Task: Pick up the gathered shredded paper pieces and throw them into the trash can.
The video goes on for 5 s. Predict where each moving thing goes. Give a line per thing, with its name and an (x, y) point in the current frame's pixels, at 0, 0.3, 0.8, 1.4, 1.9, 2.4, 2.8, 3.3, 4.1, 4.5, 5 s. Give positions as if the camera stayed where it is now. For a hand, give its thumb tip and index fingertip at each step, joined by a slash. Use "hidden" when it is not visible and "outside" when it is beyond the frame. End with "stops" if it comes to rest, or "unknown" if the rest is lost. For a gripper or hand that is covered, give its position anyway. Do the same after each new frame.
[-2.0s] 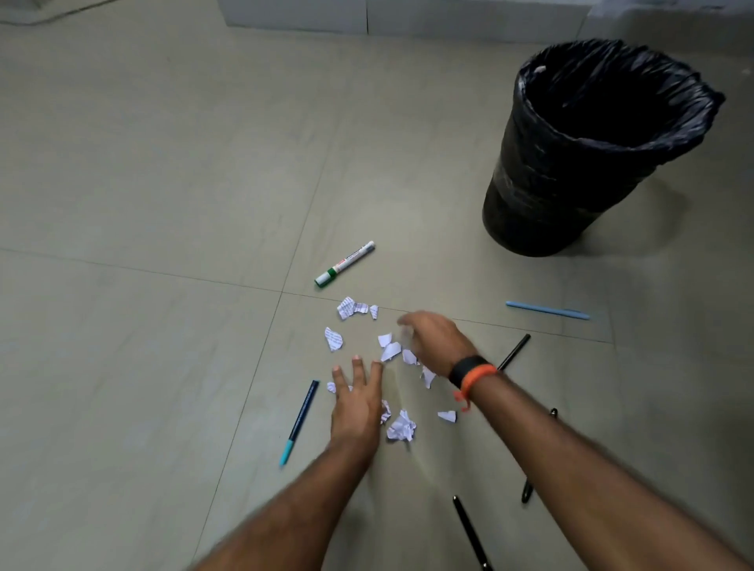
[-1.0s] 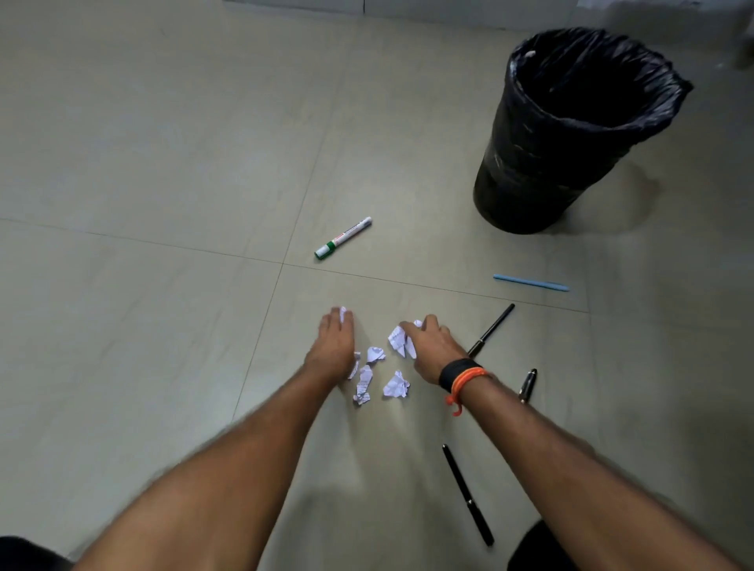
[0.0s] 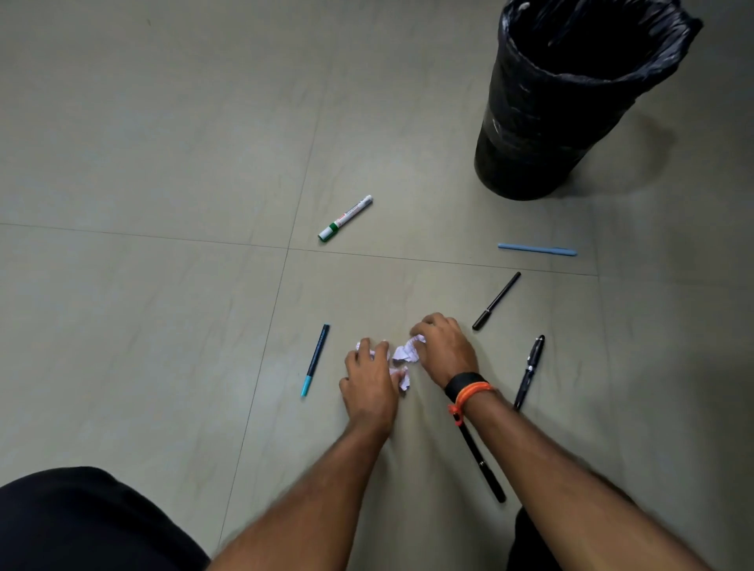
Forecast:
white shredded paper pieces: (401, 357) (403, 358) (411, 373) (475, 200) (596, 47) (415, 377) (415, 377) (392, 391) (505, 202) (586, 34) (558, 80)
left hand: (400, 368)/(385, 343) (404, 384)/(395, 339) (390, 392)/(397, 379) (468, 181)/(463, 186) (573, 24)/(564, 27) (499, 142)/(501, 134) (392, 356)/(394, 350) (383, 401)/(383, 390) (481, 197)/(472, 194) outside (533, 133)/(540, 118)
right hand: (422, 342)/(413, 332) (451, 373)/(412, 345) (434, 369)/(426, 367) (497, 211)/(498, 203) (608, 31)/(627, 10) (565, 147)/(562, 138) (432, 356)/(426, 346) (406, 379)/(398, 376) (536, 202)/(543, 196) (606, 40)/(620, 27) (602, 114)/(616, 98)

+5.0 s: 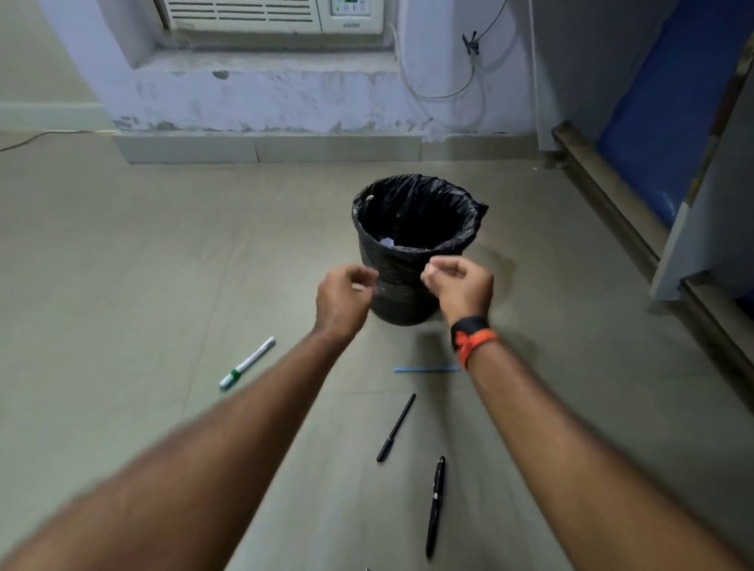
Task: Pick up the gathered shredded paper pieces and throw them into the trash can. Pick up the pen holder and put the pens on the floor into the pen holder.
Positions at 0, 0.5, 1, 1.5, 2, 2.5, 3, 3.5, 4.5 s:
left hand: (377, 292)/(380, 281) (374, 441)/(373, 429) (334, 233)/(339, 238) (264, 159)/(266, 169) unknown
right hand: (425, 275)/(429, 265) (389, 453)/(385, 443) (370, 257)/(370, 257) (320, 191)/(327, 205) unknown

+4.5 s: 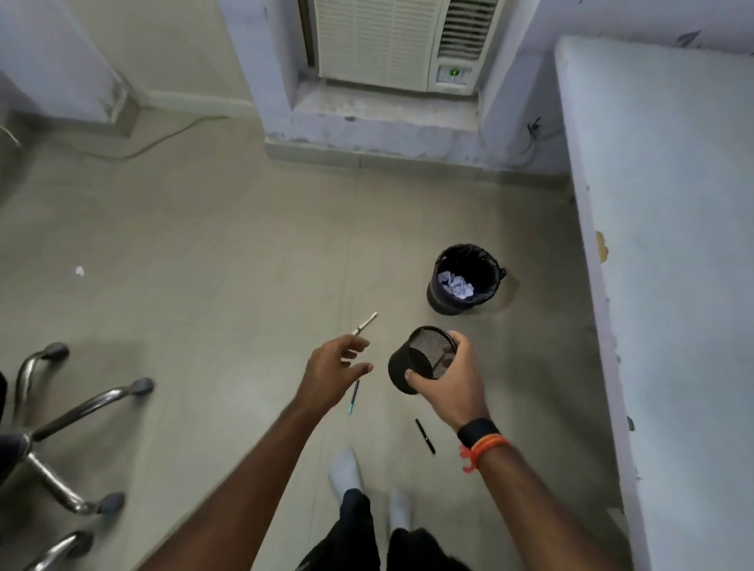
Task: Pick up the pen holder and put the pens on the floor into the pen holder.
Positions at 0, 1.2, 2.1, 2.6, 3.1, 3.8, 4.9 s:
black mesh pen holder: (422, 359) (382, 370) stops
dark pen with turquoise cap: (353, 397) (353, 397) (361, 391) (386, 368) stops
light blue pen: (453, 341) (453, 341) (453, 341) (453, 341) (453, 341) (453, 341) (438, 360)
slim black pen: (435, 366) (435, 366) (435, 366) (435, 366) (433, 367) (395, 376) (392, 378)
left hand: (372, 368)/(368, 347) (341, 400)/(338, 363) (338, 399)/(337, 364) (338, 396)/(336, 364) (369, 369)/(368, 359) (360, 363)/(359, 356) (362, 341)/(356, 328)
right hand: (406, 372)/(444, 334) (376, 380)/(390, 359) (359, 392)/(360, 388) (389, 370)/(391, 361) (423, 372)/(429, 381) (393, 376)/(394, 377) (427, 367)/(434, 371)

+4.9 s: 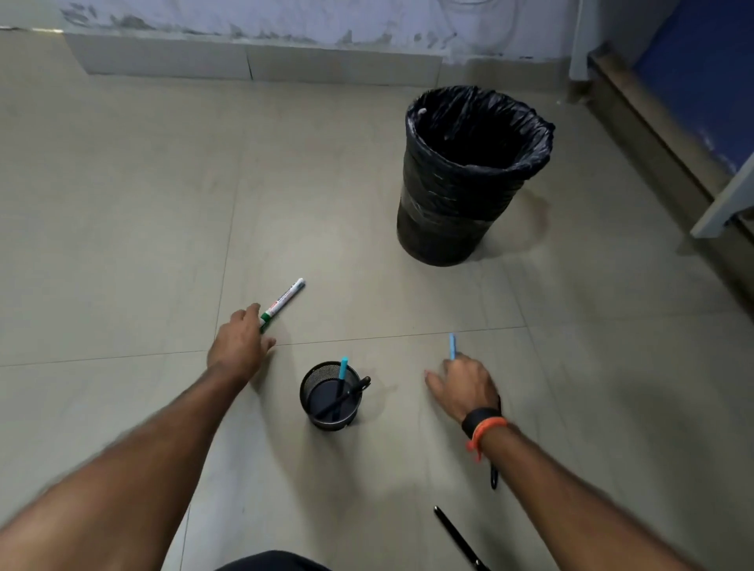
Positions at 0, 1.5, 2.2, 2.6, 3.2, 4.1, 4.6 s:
white marker with green cap: (280, 304) (228, 368) (310, 384) (329, 370) stops
light blue pen: (452, 350) (336, 401) stops
black pen with silver clip: (495, 453) (495, 453) (496, 443) (457, 413) (315, 377) stops
long black pen: (461, 539) (461, 539) (461, 539) (461, 539) (458, 537) (454, 533) (354, 384)
left hand: (273, 340)/(258, 312) (236, 361)/(233, 347) (311, 382)/(313, 360) (243, 472)/(239, 393) (232, 485)/(233, 387) stops
right hand: (434, 369)/(450, 377) (388, 349)/(393, 339) (488, 422)/(508, 419) (453, 415)/(458, 405) (312, 386)/(320, 367) (426, 506)/(442, 510) (374, 388)/(351, 396)

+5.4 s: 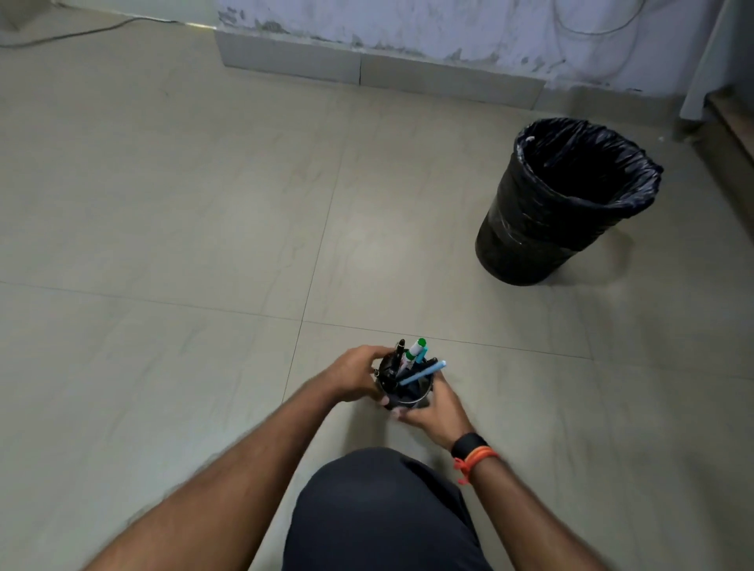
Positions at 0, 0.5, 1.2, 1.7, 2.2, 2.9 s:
black mesh pen holder: (405, 380) (367, 306) hidden hidden hidden hidden
white marker with green cap: (412, 353) (372, 236) hidden hidden hidden hidden
dark pen with turquoise cap: (421, 356) (386, 259) hidden hidden hidden hidden
light blue pen: (422, 372) (394, 256) hidden hidden hidden hidden
slim black pen: (424, 365) (392, 275) hidden hidden hidden hidden
black pen with silver clip: (397, 357) (355, 266) hidden hidden hidden hidden
long black pen: (385, 374) (342, 291) hidden hidden hidden outside
left hand: (381, 402)/(396, 355) (333, 330)/(358, 293) unknown
right hand: (395, 420)/(409, 373) (355, 334)/(381, 296) unknown

